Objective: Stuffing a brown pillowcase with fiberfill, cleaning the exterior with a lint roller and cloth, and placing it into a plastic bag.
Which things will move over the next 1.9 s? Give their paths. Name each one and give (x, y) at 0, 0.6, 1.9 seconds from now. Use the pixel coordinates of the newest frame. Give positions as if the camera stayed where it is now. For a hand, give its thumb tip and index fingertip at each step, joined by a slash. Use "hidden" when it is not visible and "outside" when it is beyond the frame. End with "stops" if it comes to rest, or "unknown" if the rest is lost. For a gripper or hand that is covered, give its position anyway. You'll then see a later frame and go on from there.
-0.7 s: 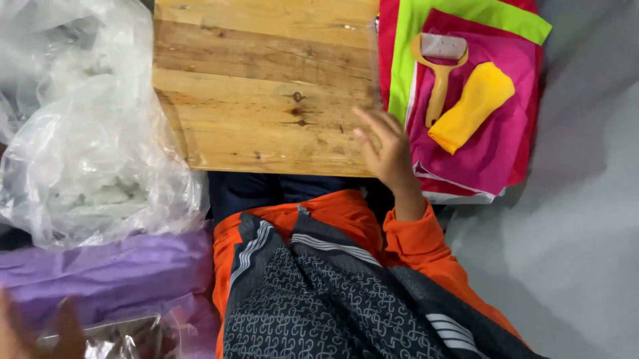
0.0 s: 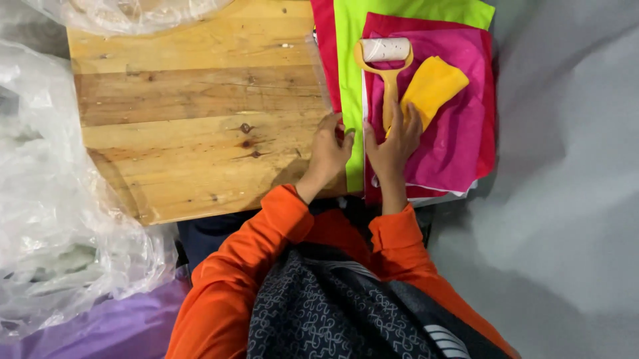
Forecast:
lime green pillowcase: (350, 60) (350, 56) (238, 152)
left hand: (354, 135)/(344, 117) (358, 115)/(348, 121) (271, 227)/(259, 206)
right hand: (362, 123)/(392, 101) (365, 119)/(375, 102) (334, 161)/(346, 132)

